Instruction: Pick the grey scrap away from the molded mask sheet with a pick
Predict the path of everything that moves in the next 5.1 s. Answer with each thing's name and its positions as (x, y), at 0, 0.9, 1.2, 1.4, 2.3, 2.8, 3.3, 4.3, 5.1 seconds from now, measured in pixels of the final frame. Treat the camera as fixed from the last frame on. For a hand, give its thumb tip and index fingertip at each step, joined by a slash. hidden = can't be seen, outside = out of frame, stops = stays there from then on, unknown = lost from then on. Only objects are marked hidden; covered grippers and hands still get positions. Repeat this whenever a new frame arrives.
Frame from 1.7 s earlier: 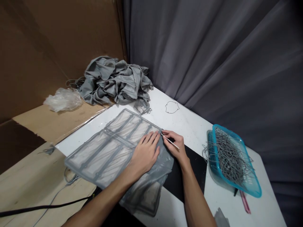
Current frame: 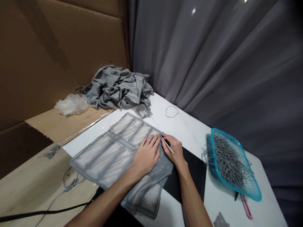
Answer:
white pick tool: (168, 145) (166, 146) (167, 143) (171, 140) (165, 146) (171, 141) (171, 141) (163, 163) (161, 165)
left hand: (159, 149)/(161, 138) (158, 149)/(161, 138) (158, 148)/(161, 137) (158, 148)/(161, 137) (158, 149)/(160, 138) (158, 149)/(161, 138) (151, 155)/(155, 146) (145, 169)/(152, 153) (146, 169)/(153, 154)
right hand: (163, 140)/(160, 140) (161, 138)/(158, 138) (162, 136)/(160, 136) (164, 134)/(162, 136) (161, 139)/(159, 140) (166, 135)/(163, 137) (162, 136)/(162, 137) (153, 157)/(151, 158) (154, 158)/(149, 160)

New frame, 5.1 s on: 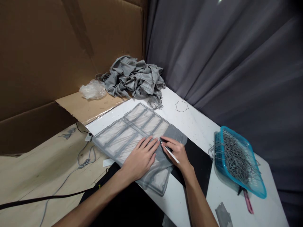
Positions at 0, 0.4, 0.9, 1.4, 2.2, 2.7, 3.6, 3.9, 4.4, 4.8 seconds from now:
white pick tool: (170, 153) (167, 157) (172, 148) (179, 131) (178, 135) (178, 135) (177, 129) (181, 127) (178, 132) (164, 141)
left hand: (156, 154)/(163, 141) (156, 154)/(162, 143) (156, 154)/(162, 143) (160, 148)/(163, 142) (167, 139)/(170, 129) (167, 139)/(170, 129) (166, 139)/(170, 130) (166, 139)/(170, 130) (149, 147)/(152, 137) (149, 149)/(155, 136)
right hand: (164, 145)/(159, 147) (162, 145)/(156, 146) (166, 139)/(163, 141) (171, 127)/(169, 128) (171, 129)/(169, 130) (170, 128)/(169, 130) (171, 126)/(168, 127) (173, 122)/(171, 125) (166, 127)/(165, 129) (154, 137)/(154, 140)

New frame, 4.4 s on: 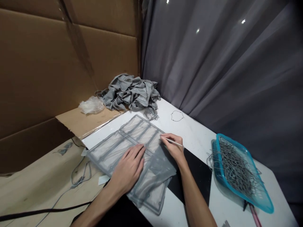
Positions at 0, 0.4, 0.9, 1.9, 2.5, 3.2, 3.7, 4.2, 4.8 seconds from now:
white pick tool: (173, 142) (160, 151) (160, 150) (159, 153) (159, 153) (157, 157) (162, 147) (168, 133) (170, 135)
left hand: (144, 158)/(148, 148) (145, 161)/(150, 146) (145, 160)/(149, 147) (146, 161)/(150, 147) (145, 161)/(149, 147) (145, 160)/(149, 147) (145, 160)/(149, 148) (149, 151)/(152, 143) (156, 143)/(158, 134)
right hand: (161, 137)/(161, 139) (149, 147)/(150, 151) (150, 147)/(149, 151) (152, 146)/(148, 148) (150, 148)/(149, 152) (150, 147)/(146, 149) (151, 142)/(151, 145) (158, 132)/(159, 134) (159, 132)/(159, 133)

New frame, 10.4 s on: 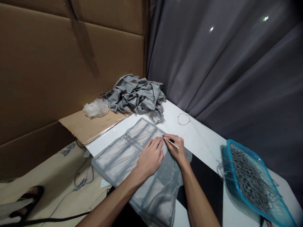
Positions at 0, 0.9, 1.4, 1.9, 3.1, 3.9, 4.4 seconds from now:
white pick tool: (172, 143) (173, 142) (168, 143) (171, 136) (174, 142) (173, 140) (178, 140)

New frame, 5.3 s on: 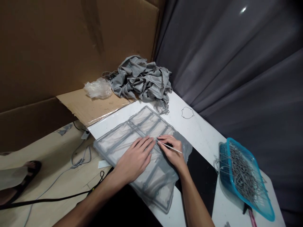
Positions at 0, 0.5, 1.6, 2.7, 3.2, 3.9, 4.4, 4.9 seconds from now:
white pick tool: (170, 147) (164, 157) (167, 152) (165, 155) (166, 152) (164, 147) (160, 144) (159, 144)
left hand: (151, 153)/(158, 142) (151, 154)/(158, 142) (151, 154)/(157, 142) (151, 154)/(157, 142) (152, 154)/(156, 143) (145, 149)/(150, 138) stops
right hand: (159, 142)/(158, 145) (158, 144)/(154, 148) (158, 144)/(157, 148) (159, 144)/(156, 149) (161, 141)/(158, 147) (157, 141)/(153, 141) (152, 139)/(149, 139) (152, 139)/(148, 140)

